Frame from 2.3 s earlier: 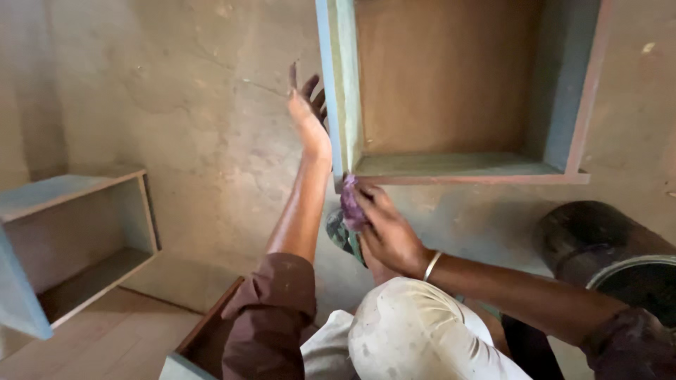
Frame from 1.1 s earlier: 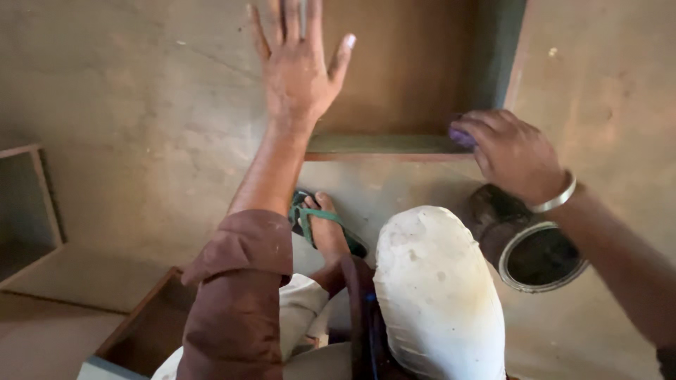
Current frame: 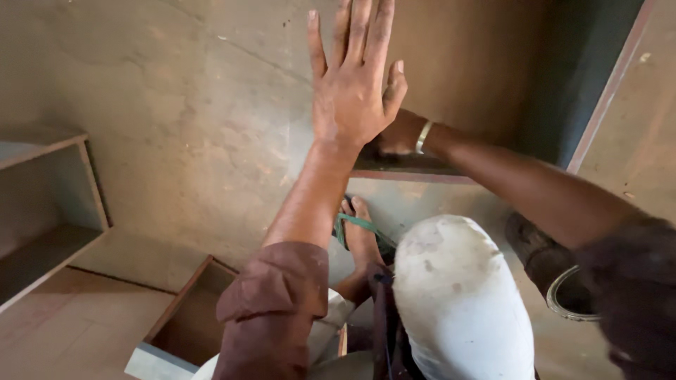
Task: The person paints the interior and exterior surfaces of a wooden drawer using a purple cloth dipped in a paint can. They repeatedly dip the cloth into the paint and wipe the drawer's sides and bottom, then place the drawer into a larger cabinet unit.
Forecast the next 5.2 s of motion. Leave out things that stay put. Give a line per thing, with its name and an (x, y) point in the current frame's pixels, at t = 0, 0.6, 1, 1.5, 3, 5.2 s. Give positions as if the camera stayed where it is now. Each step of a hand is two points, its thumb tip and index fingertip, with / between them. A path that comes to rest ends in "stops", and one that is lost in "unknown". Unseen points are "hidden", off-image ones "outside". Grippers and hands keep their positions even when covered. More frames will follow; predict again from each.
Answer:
purple cloth: (393, 139) (416, 128) hidden hidden hidden hidden
left hand: (394, 66)/outside (401, 59)/outside (388, 59)/(378, 5) (397, 55)/(395, 3) (385, 56)/(392, 2) (436, 27)/(411, 29)
right hand: (372, 150)/(361, 143) (416, 138)/(417, 131) (481, 149)/(483, 144) (474, 170)/(473, 167) (492, 180)/(463, 171) (497, 167)/(499, 168)

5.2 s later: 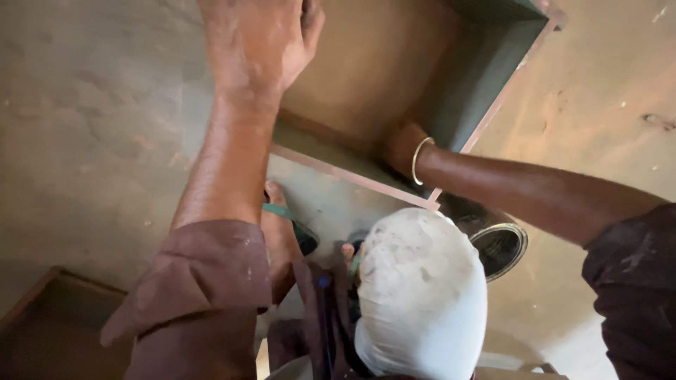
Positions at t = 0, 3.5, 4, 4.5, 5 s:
purple cloth: hidden (479, 150) (498, 215) (511, 258) (522, 236)
right hand: (396, 143)/(398, 143) (500, 165)/(480, 161) (481, 211)/(482, 207) (525, 248)/(513, 246) (534, 220)/(509, 210)

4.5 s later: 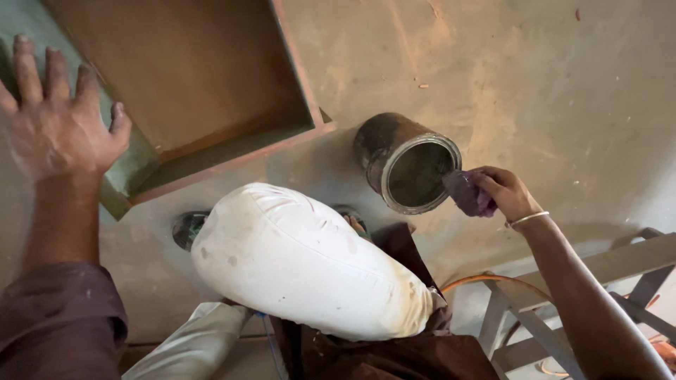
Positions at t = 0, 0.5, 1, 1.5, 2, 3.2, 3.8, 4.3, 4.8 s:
purple cloth: (468, 193) (441, 179) (74, 148) (47, 118) (22, 91) outside (41, 73) (36, 76) (147, 51)
left hand: (117, 108)/(82, 71) (51, 128)/(4, 92) outside outside outside outside outside (9, 154)/outside (35, 160)/outside
right hand: (475, 177)/(466, 179) (441, 159)/(418, 159) (103, 167)/(72, 152) (53, 98)/(36, 86) (17, 92)/outside outside (44, 56)/(61, 54) (61, 101)/(40, 87) (147, 48)/(147, 30)

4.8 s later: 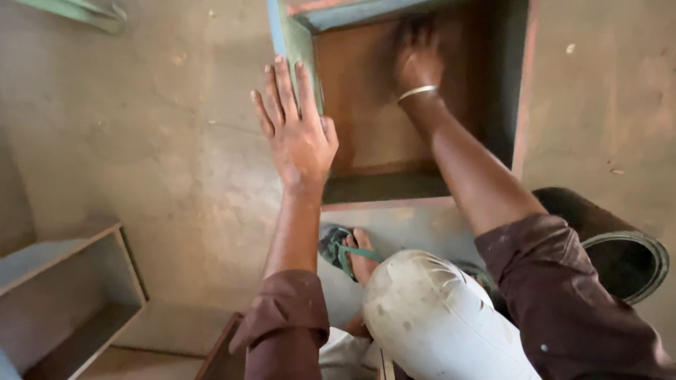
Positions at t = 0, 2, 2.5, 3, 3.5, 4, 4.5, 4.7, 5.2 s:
purple cloth: (412, 34) (329, 15) (303, 23) (271, 33) (230, 46) (193, 45) (214, 53) (270, 132) (257, 69)
left hand: (318, 117)/(295, 61) (319, 109)/(286, 52) (306, 113)/(262, 57) (297, 115)/(256, 63) (218, 98)/(194, 72) (170, 92)/(148, 73) (193, 87)/(155, 73) (192, 86)/(150, 70) (200, 82)/(160, 65)
right hand: (415, 33)/(425, 15) (358, 9)/outside outside unknown

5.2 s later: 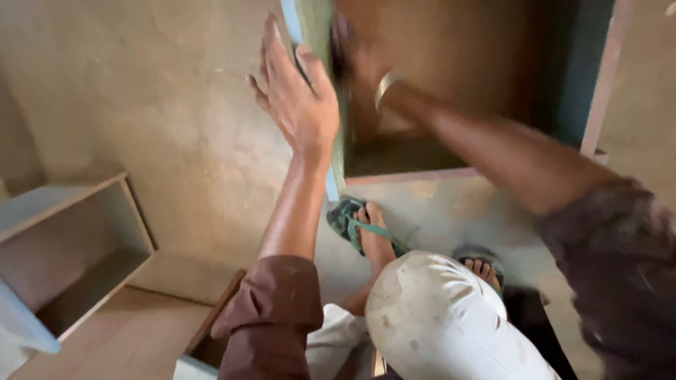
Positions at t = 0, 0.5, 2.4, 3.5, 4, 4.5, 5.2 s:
purple cloth: (340, 47) (361, 152) (501, 95) (466, 113) (448, 116) (416, 113) (553, 77)
left hand: (304, 50)/(270, 19) (290, 40)/(272, 14) (331, 21)/(312, 9) (360, 24)/(344, 19) unknown
right hand: (344, 64)/(338, 45) (372, 149)/(372, 152) (502, 97)/(507, 92) (470, 101)/(467, 100) (476, 100)/(472, 96) (433, 102)/(429, 99) (545, 81)/(553, 62)

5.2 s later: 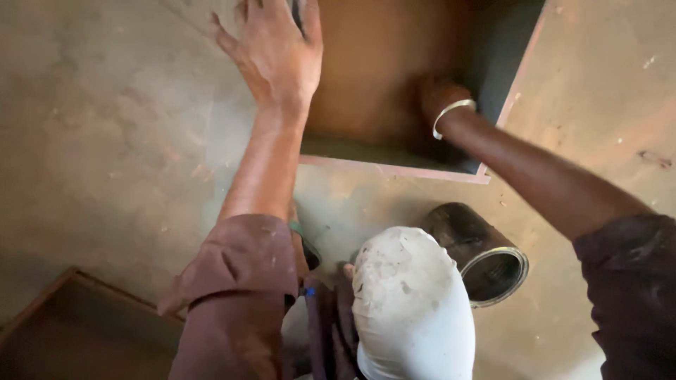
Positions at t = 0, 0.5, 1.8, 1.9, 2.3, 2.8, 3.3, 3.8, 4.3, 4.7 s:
wooden drawer with light blue front: (407, 69) (407, 69) (407, 69) (407, 69) (393, 67) (390, 41) outside hidden hidden hidden
purple cloth: (431, 90) (311, 110) hidden hidden (477, 145) (560, 243) (596, 287) outside hidden hidden
left hand: (302, 2)/outside outside (320, 18)/outside (313, 15)/outside (310, 4)/outside (261, 46)/(235, 34) outside unknown
right hand: (427, 93)/(429, 78) (327, 109)/(331, 99) (425, 101)/(422, 94) (431, 100)/(429, 94) (488, 166)/(470, 160) (593, 237)/(568, 207) (641, 290)/(591, 263) outside unknown

